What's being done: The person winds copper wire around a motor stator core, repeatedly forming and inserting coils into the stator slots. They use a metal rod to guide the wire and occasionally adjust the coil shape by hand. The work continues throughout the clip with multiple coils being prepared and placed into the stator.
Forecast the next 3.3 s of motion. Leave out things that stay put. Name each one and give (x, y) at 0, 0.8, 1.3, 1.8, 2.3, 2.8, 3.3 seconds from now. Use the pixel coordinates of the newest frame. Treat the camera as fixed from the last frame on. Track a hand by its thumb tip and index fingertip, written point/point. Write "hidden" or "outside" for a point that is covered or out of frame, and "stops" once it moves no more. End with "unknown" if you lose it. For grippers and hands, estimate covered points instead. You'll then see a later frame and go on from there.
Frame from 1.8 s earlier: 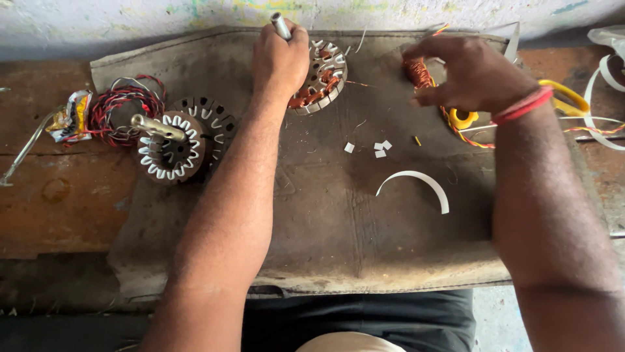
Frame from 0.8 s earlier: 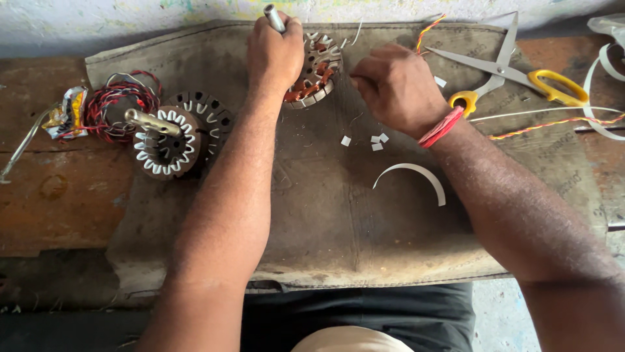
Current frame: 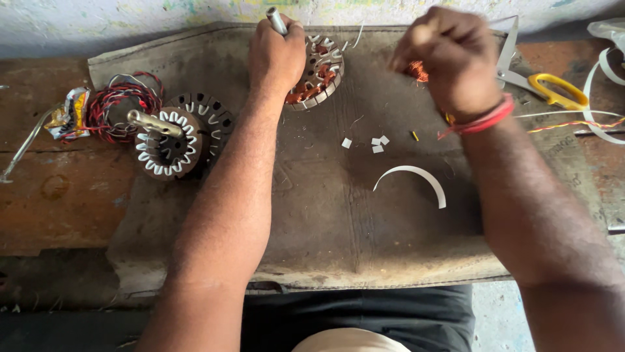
right hand: (416, 42)/(408, 58) (444, 22)/(439, 26) (352, 94)/(355, 67) (352, 104)/(340, 97) (402, 64)/(387, 63) (437, 36)/(432, 28) (363, 107)/(363, 53)

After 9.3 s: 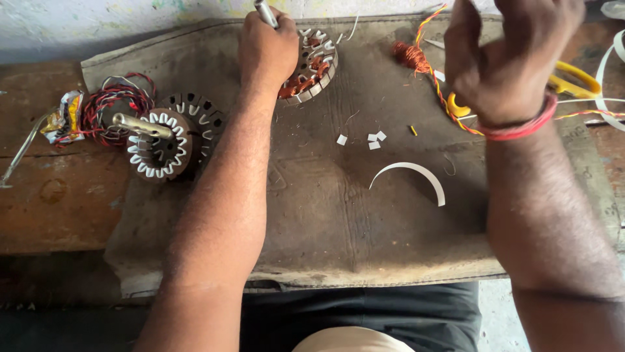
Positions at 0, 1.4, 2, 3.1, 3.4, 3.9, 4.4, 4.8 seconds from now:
right hand: (446, 24)/outside (395, 116)/(392, 115) (469, 26)/(458, 5) (348, 68)/(351, 60) (352, 50)/(357, 46) (351, 105)/(347, 104) (387, 66)/(384, 64) (376, 126)/(384, 134)

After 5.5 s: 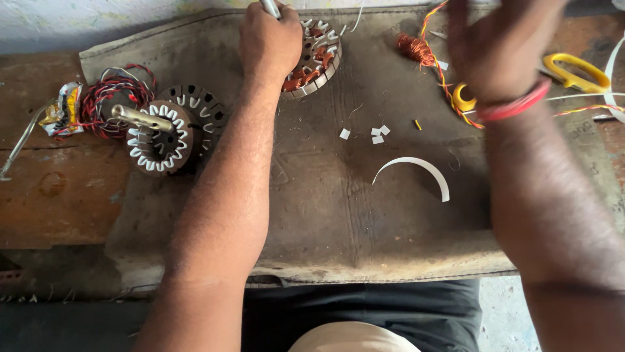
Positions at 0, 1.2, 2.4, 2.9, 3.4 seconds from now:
right hand: (468, 11)/(477, 4) (378, 53)/(367, 58) unknown

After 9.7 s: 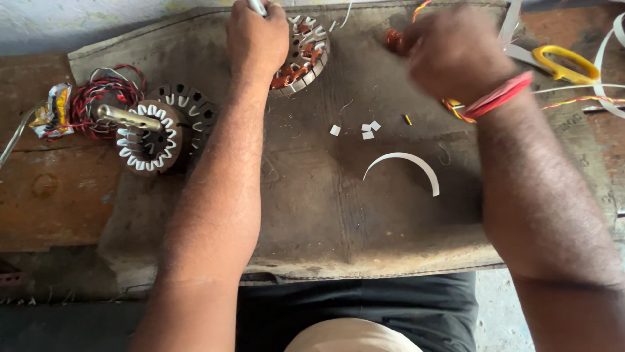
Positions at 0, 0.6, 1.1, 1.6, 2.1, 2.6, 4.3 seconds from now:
copper wire bundle: (398, 41) (398, 41) (398, 41) (398, 41) (404, 42) (377, 22) (376, 9)
left hand: (273, 4)/(256, 6) (276, 5)/(259, 4) (286, 1)/(264, 5) (367, 21)/outside (380, 41)/(389, 9) (388, 29)/(377, 2) (351, 11)/(358, 7)
right hand: (421, 42)/(414, 47) (385, 99)/(379, 106) (471, 18)/(469, 17) unknown

